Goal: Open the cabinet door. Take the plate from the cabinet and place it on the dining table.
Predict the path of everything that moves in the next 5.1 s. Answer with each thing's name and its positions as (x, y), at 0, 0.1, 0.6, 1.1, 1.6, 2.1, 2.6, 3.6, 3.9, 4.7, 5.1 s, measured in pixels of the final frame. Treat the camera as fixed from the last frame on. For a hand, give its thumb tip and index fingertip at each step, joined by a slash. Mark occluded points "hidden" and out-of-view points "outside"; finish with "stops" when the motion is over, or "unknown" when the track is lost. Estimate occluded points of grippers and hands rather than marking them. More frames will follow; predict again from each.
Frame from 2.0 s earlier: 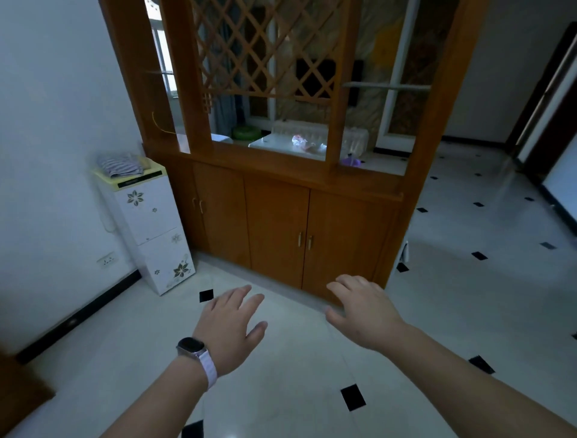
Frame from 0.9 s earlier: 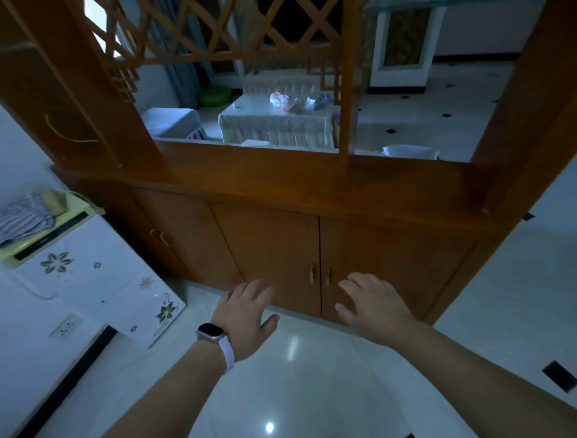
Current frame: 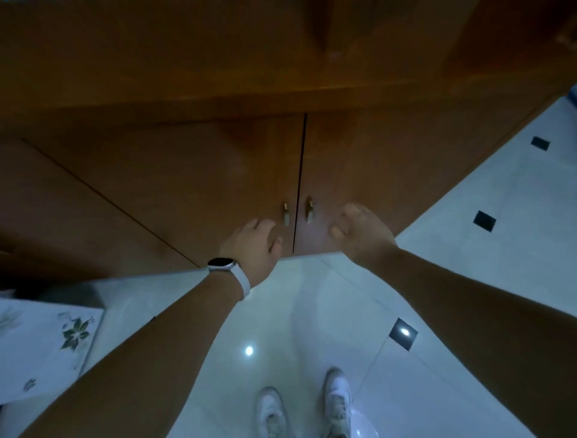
wooden cabinet door (left-hinged): (198, 185) (198, 185) (198, 185) (198, 160) (201, 175) (188, 200) (173, 233) (162, 233) (151, 244) (85, 281) (100, 260)
wooden cabinet door (right-hinged): (388, 167) (388, 167) (388, 167) (375, 154) (393, 166) (414, 183) (426, 209) (439, 212) (435, 224) (490, 229) (493, 232)
left hand: (278, 236)/(272, 221) (282, 231)/(274, 220) (292, 216)/(288, 214) (292, 212)/(292, 214) (295, 245)/(291, 247) (294, 283)/(275, 283) (272, 303)/(237, 306) (237, 308)/(226, 315) (232, 322)/(229, 313) (110, 407)/(104, 345) (133, 373)/(130, 324)
right hand: (334, 226)/(340, 220) (328, 223)/(333, 218) (310, 214)/(316, 208) (307, 212)/(310, 219) (313, 240)/(318, 242) (326, 282)/(343, 276) (358, 305)/(389, 287) (477, 304)/(485, 312) (479, 320)/(464, 314) (551, 365)/(562, 324) (486, 347)/(495, 308)

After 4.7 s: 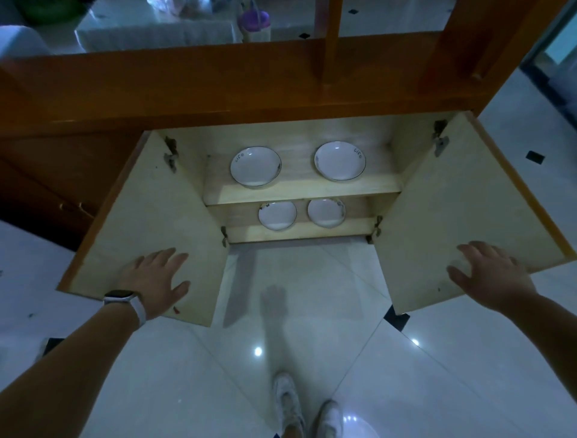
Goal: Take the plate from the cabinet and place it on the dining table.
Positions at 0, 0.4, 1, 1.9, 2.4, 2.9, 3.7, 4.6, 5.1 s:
wooden cabinet door (left-hinged): (158, 230) (184, 232) stops
wooden cabinet door (right-hinged): (460, 217) (452, 236) stops
white plate with 'Life' print: (255, 166) (255, 166) (255, 166) (255, 166) (255, 166) (256, 167) (259, 178) (274, 180) (261, 195)
left hand: (188, 281)/(183, 251) (199, 267)/(196, 243) (228, 235)/(224, 224) (249, 190)/(245, 180) (243, 183)/(236, 183) (239, 170)/(239, 174) (238, 180)/(238, 179) (244, 185)/(244, 180) (229, 196)/(231, 189)
right hand: (448, 268)/(461, 249) (407, 255)/(420, 239) (377, 226)/(388, 214) (305, 179)/(309, 173) (277, 176)/(285, 172) (275, 168)/(274, 171) (279, 182)/(280, 182) (303, 186)/(297, 178) (294, 209)/(288, 203)

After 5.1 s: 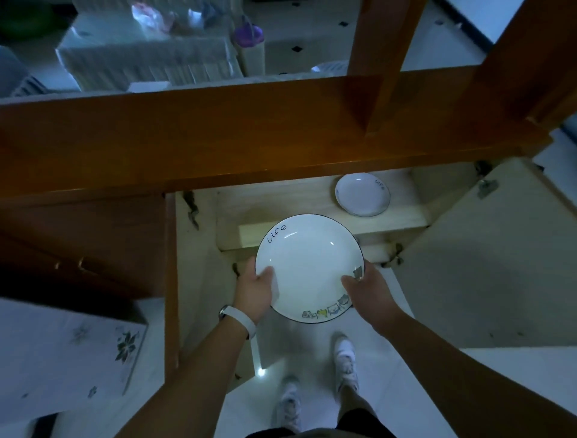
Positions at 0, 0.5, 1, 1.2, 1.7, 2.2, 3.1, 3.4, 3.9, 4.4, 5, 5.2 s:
white plate with 'Life' print: (310, 268) (352, 327) outside outside hidden hidden hidden hidden hidden hidden hidden hidden
left hand: (269, 267)/(273, 260) (303, 297)/(309, 291) (488, 426)/(507, 429) outside unknown
right hand: (348, 282)/(340, 274) (387, 340)/(381, 323) outside outside unknown

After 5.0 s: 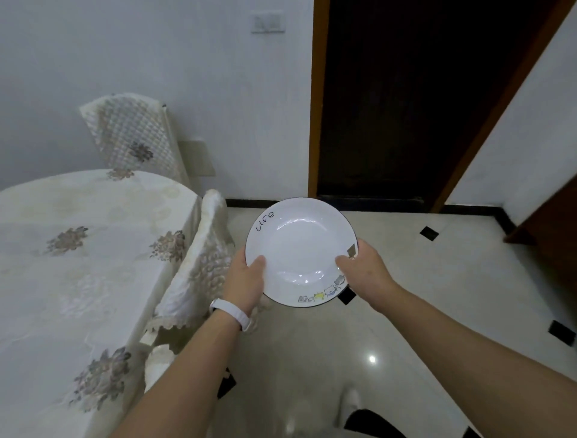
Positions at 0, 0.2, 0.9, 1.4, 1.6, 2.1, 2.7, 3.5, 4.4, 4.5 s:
white plate with 'Life' print: (301, 252) (307, 222) (277, 140) (203, 132) (175, 128) (122, 146) (86, 149) (86, 180) stops
left hand: (261, 258)/(263, 247) (272, 226)/(274, 217) (254, 146)/(255, 138) (183, 143)/(181, 139) (155, 140)/(155, 134) (107, 162)/(108, 160) (78, 165)/(77, 164) (84, 195)/(83, 198) stops
right hand: (342, 260)/(337, 253) (340, 227)/(336, 222) (300, 140)/(295, 135) (225, 128)/(220, 123) (196, 123)/(190, 120) (140, 135)/(135, 140) (101, 144)/(97, 145) (96, 173)/(95, 173) (98, 176)/(100, 175) (98, 174)/(100, 175)

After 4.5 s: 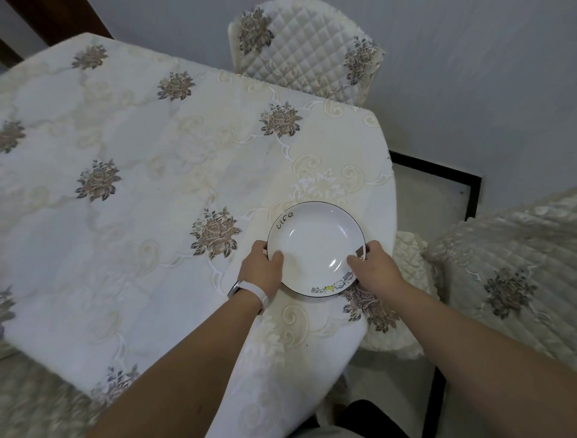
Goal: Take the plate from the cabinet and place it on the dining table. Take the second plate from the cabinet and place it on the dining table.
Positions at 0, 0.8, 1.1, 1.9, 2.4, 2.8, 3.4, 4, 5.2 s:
white plate with 'Life' print: (316, 248) (333, 293) (333, 293) hidden hidden hidden hidden hidden hidden
left hand: (277, 252)/(273, 251) (254, 354)/(234, 315) outside/(159, 427) unknown
right hand: (352, 257)/(360, 257) (345, 312)/(337, 275) (282, 404)/(267, 348) outside unknown

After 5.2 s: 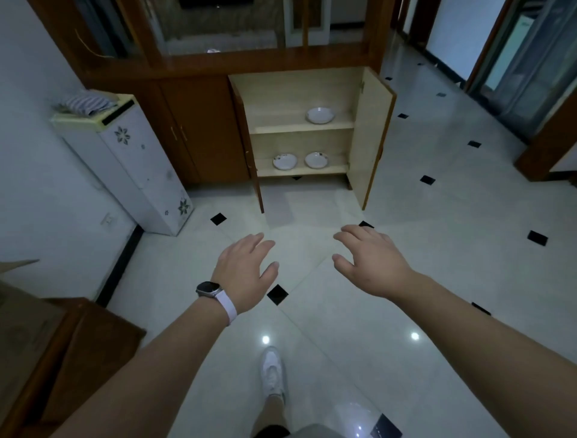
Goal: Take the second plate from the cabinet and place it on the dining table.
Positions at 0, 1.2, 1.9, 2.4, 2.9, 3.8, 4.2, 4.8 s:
left hand: (274, 262)/(270, 244) (287, 117)/(287, 117) (306, 87)/(304, 88) (304, 89)/(305, 88) (307, 99)/(306, 99) (309, 114)/(307, 120) (309, 117)/(309, 116) (305, 114)/(306, 111)
right hand: (335, 254)/(336, 235) (313, 116)/(316, 114) (331, 90)/(334, 90) (325, 86)/(330, 89) (327, 98)/(331, 100) (331, 112)/(331, 117) (331, 114)/(331, 113) (331, 113)/(328, 111)

